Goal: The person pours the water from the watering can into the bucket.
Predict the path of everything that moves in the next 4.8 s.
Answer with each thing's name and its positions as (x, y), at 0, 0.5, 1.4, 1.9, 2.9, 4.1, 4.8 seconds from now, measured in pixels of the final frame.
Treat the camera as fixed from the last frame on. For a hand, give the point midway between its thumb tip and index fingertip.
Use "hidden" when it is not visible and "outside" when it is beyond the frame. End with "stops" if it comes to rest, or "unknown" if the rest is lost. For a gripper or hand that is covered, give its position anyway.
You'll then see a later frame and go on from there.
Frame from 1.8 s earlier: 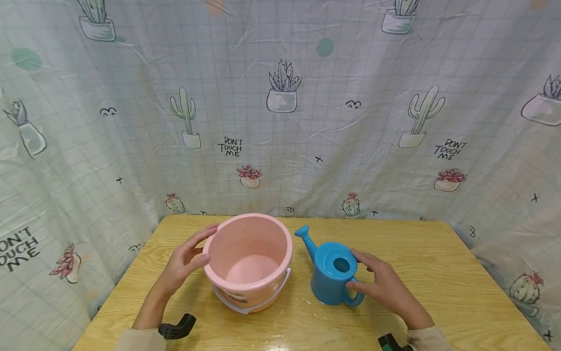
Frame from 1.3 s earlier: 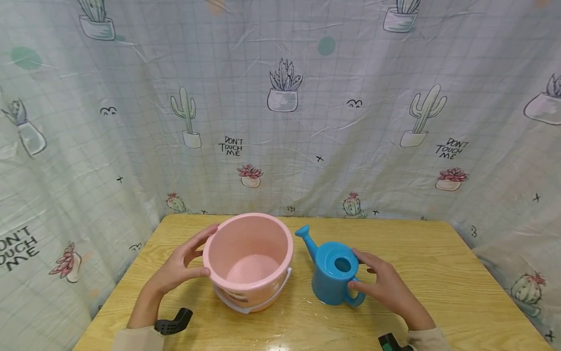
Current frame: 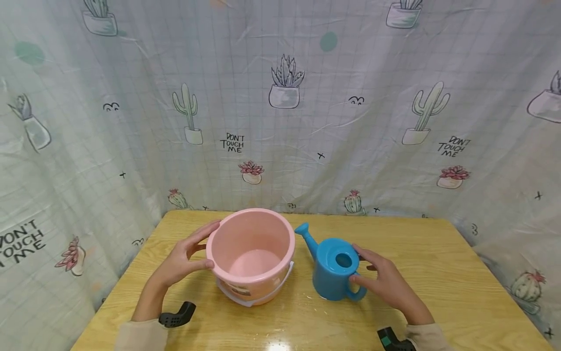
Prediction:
right hand: (348, 260) (350, 259) (357, 256) (355, 260) (357, 268) (361, 268) (362, 263)

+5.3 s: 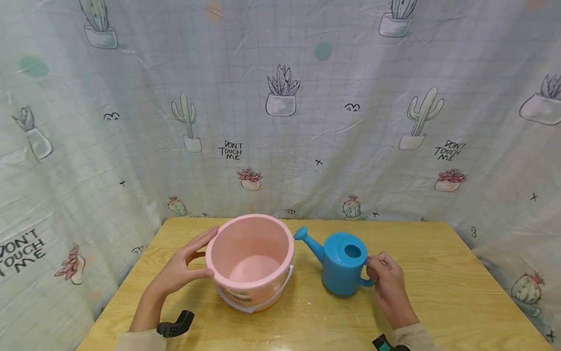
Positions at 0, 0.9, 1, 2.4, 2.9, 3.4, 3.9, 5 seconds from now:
right hand: (369, 263) (376, 257) (377, 258) (373, 254) (374, 249) stops

